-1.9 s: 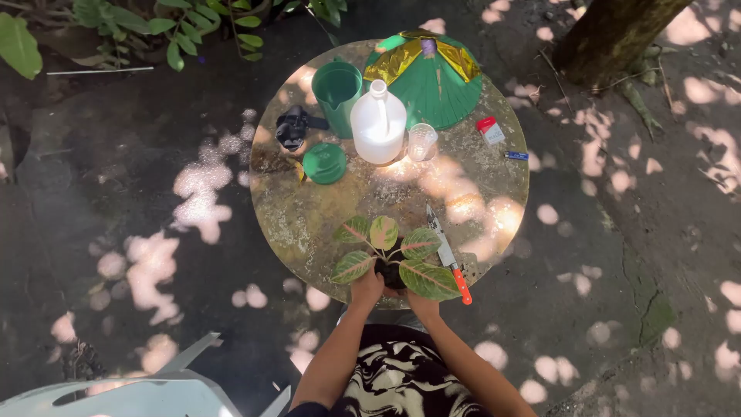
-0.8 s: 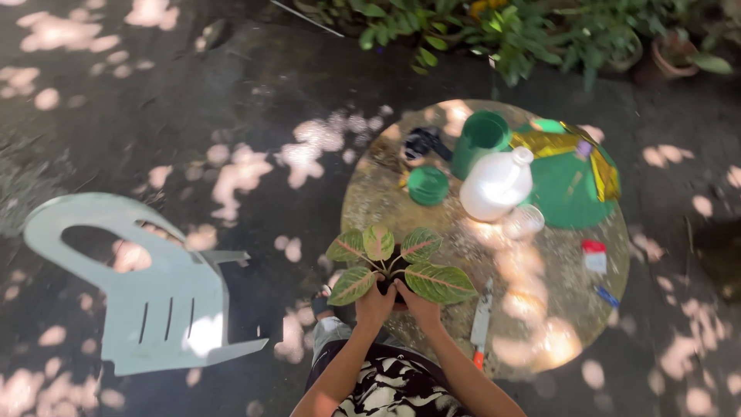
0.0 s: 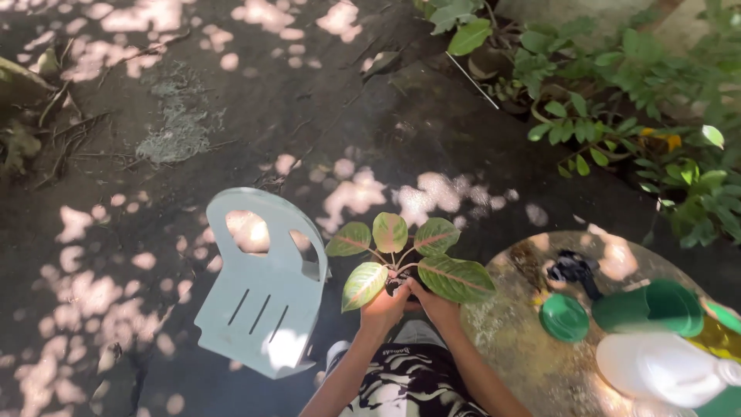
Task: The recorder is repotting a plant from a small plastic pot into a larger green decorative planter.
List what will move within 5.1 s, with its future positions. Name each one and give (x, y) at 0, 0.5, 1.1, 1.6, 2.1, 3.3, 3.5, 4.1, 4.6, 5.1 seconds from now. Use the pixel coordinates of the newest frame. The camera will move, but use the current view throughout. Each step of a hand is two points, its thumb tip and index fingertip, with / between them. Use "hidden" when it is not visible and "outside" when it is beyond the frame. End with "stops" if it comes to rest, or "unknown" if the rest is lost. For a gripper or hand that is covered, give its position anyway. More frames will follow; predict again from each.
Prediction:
small terracotta-coloured pot with pink-veined broad-leaf plant: (398, 283) (385, 172) (359, 54) outside outside outside outside outside outside outside
left hand: (409, 286)/(397, 277) (390, 174)/(375, 170) (365, 46)/(348, 46) outside outside outside outside outside outside outside
right hand: (410, 282)/(420, 270) (391, 174)/(399, 165) (369, 51)/(373, 51) outside outside outside outside outside outside outside

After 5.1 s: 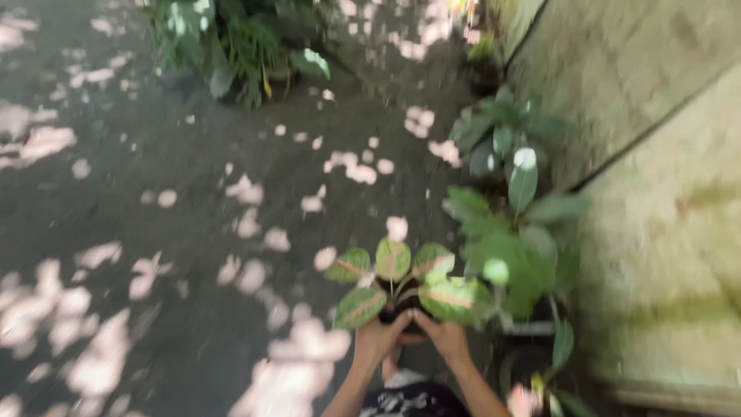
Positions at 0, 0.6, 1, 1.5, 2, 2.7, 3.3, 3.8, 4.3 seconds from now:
small terracotta-coloured pot with pink-veined broad-leaf plant: (401, 312) (403, 179) (380, 108) (380, 58) (397, 10) outside outside outside outside
left hand: (409, 319)/(388, 313) (410, 177)/(392, 180) (385, 103)/(371, 107) (383, 52)/(372, 56) outside/(393, 7) outside outside outside outside
right hand: (416, 315)/(423, 294) (416, 178)/(423, 166) (391, 110)/(399, 107) (388, 61)/(397, 58) (407, 15)/(412, 12) outside outside outside outside

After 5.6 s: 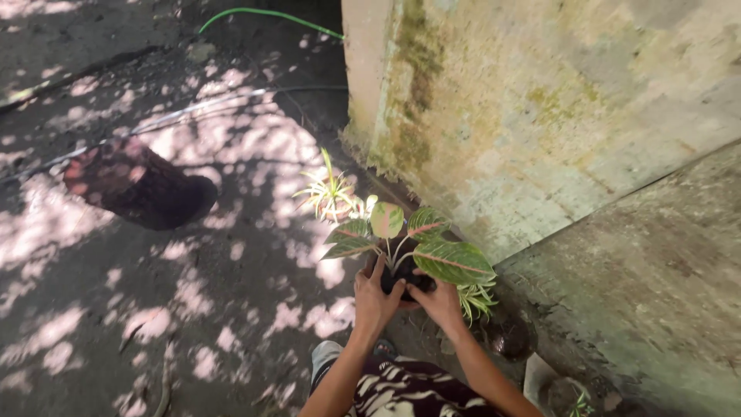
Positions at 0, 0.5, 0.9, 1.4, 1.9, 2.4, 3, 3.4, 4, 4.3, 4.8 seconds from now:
small terracotta-coloured pot with pink-veined broad-leaf plant: (402, 276) (396, 240) (384, 217) (406, 225) (408, 240) (406, 250) (403, 254) stops
left hand: (402, 283)/(379, 254) (391, 246)/(381, 216) (375, 223)/(377, 192) (397, 231)/(400, 205) (401, 246)/(403, 227) (401, 257)/(404, 239) (396, 261)/(400, 243) (394, 267)/(398, 246) (389, 267)/(392, 254) (394, 267)/(393, 248) (390, 273)/(390, 256)
right hand: (410, 288)/(418, 270) (403, 251)/(415, 239) (386, 233)/(399, 227) (407, 241)/(422, 235) (410, 254)/(420, 251) (408, 259)/(418, 254) (401, 262)/(411, 258) (395, 266)/(409, 256) (395, 272)/(410, 266) stops

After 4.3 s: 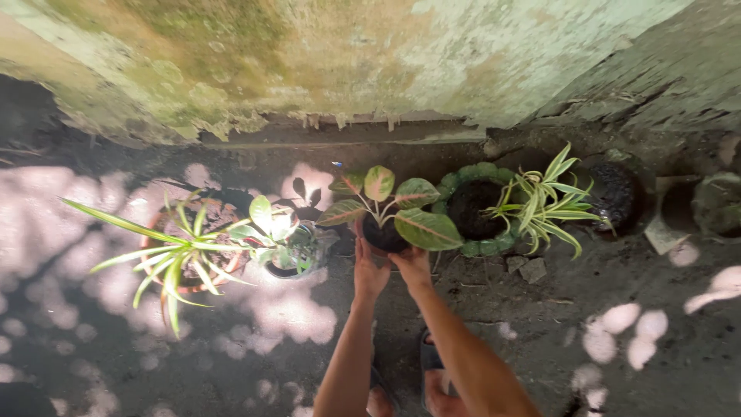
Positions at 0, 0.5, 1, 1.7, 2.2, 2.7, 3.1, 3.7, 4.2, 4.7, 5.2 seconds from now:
left hand: (390, 259)/(361, 230) (393, 271)/(367, 242) (394, 301)/(366, 263) outside/(404, 399) outside outside outside outside outside/(645, 403) (635, 351)/(582, 280) (523, 265)/(491, 222)
right hand: (392, 254)/(408, 236) (394, 266)/(411, 235) (393, 294)/(415, 251) outside/(489, 372) outside outside outside outside outside (706, 373)/(710, 286) (568, 287)/(578, 238)

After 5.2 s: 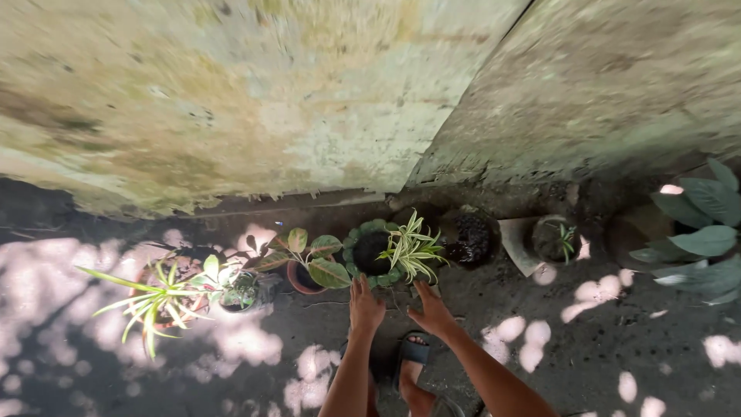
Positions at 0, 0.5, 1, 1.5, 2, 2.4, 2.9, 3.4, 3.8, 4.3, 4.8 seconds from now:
green scalloped planter with striped spiky plant: (376, 253) (376, 253) (377, 258) (377, 257) (376, 263) (378, 302) (400, 338) (481, 412) outside outside outside
left hand: (379, 299)/(359, 271) (373, 280)/(356, 263) (362, 268)/(343, 256) (358, 267)/(338, 248) (358, 275)/(337, 258) (360, 313)/(338, 299) (376, 350)/(349, 320) (451, 407)/(428, 350) outside/(584, 416) outside outside
right hand: (407, 311)/(416, 279) (397, 289)/(409, 267) (400, 275)/(407, 263) (396, 266)/(407, 255) (399, 266)/(407, 259) (404, 303)/(414, 295) (432, 345)/(449, 332) outside outside outside outside

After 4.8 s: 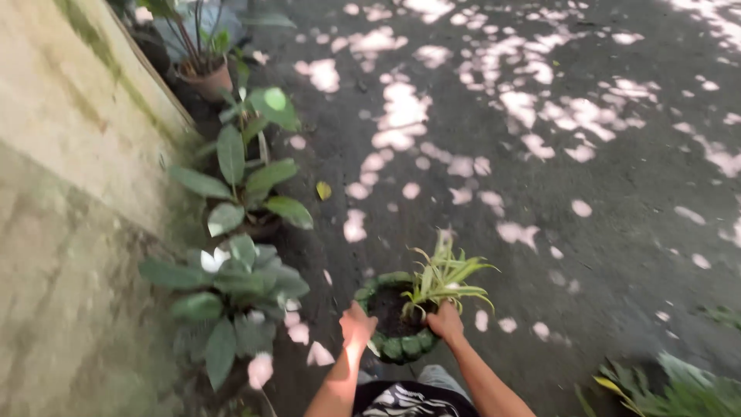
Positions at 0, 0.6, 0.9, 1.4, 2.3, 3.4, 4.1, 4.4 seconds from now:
green scalloped planter with striped spiky plant: (397, 316) (389, 180) (382, 118) (363, 53) outside outside outside outside
left hand: (373, 315)/(357, 305) (371, 182)/(354, 176) (367, 123)/(347, 117) (350, 54)/(333, 51) outside outside outside outside
right hand: (426, 319)/(441, 301) (412, 178)/(415, 164) (406, 116)/(408, 103) (383, 53)/(387, 49) outside outside outside outside

